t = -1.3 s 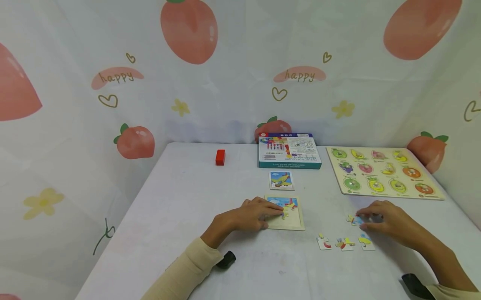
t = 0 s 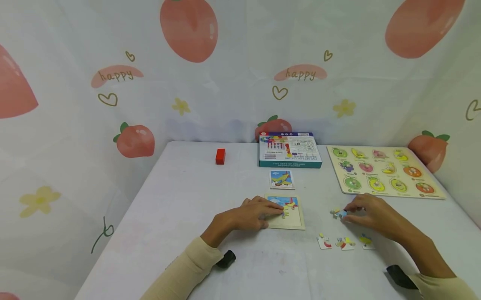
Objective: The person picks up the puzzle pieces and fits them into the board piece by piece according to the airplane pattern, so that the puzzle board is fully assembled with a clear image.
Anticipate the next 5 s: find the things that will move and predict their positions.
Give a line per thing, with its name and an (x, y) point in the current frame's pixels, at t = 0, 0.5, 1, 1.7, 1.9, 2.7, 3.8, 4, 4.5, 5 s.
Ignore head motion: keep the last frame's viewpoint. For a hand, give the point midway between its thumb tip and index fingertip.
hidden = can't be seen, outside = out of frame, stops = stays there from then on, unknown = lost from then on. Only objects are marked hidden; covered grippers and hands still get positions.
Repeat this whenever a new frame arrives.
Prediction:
light blue puzzle piece with yellow tab: (340, 213) (313, 208) (295, 209) stops
right hand: (342, 218) (315, 212) (298, 213) (294, 214) (292, 214) (292, 215) (295, 211) (297, 215) (315, 238) (325, 248)

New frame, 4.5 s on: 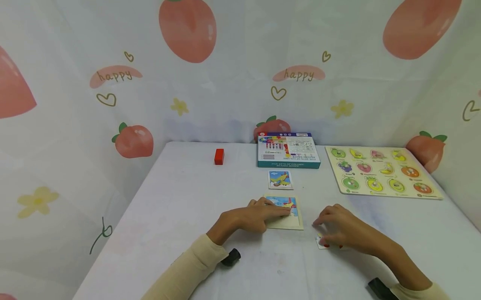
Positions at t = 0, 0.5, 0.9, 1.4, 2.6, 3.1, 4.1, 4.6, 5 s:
white puzzle piece with red curve: (322, 242) (323, 242) (322, 241) (313, 236) (278, 216) (272, 218) stops
right hand: (313, 238) (323, 248) (321, 248) (314, 241) (278, 221) (273, 222) (271, 222) (272, 222) (278, 220)

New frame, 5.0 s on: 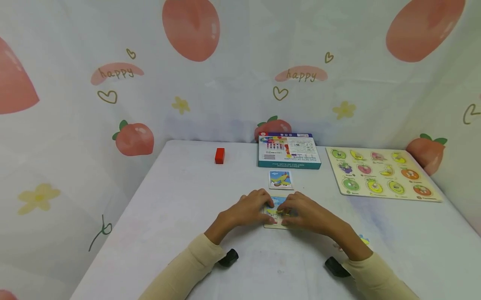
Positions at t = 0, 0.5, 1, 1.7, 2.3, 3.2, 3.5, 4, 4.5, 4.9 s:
yellow and red puzzle piece: hidden (342, 246) (342, 246) (344, 244) (344, 243) (303, 221) (290, 218) (282, 218) stops
right hand: (278, 220) (308, 226) (336, 241) (345, 251) (345, 251) (307, 226) (293, 222) (285, 223) stops

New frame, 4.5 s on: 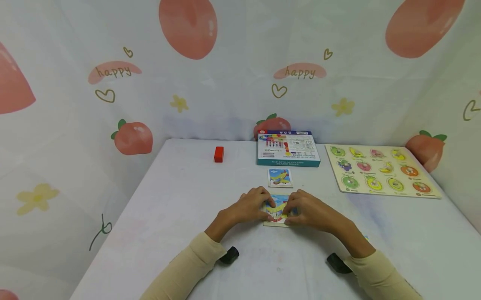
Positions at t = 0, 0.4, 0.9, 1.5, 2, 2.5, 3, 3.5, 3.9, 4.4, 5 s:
yellow, blue and white puzzle piece: (364, 240) (364, 240) (364, 240) (364, 240) (364, 240) (364, 240) (364, 240) (362, 238) (354, 232) (328, 222) (301, 212)
right hand: (282, 222) (281, 222) (281, 220) (284, 219) (320, 224) (356, 238) (367, 247) (366, 246) (357, 239) (330, 228) (304, 218)

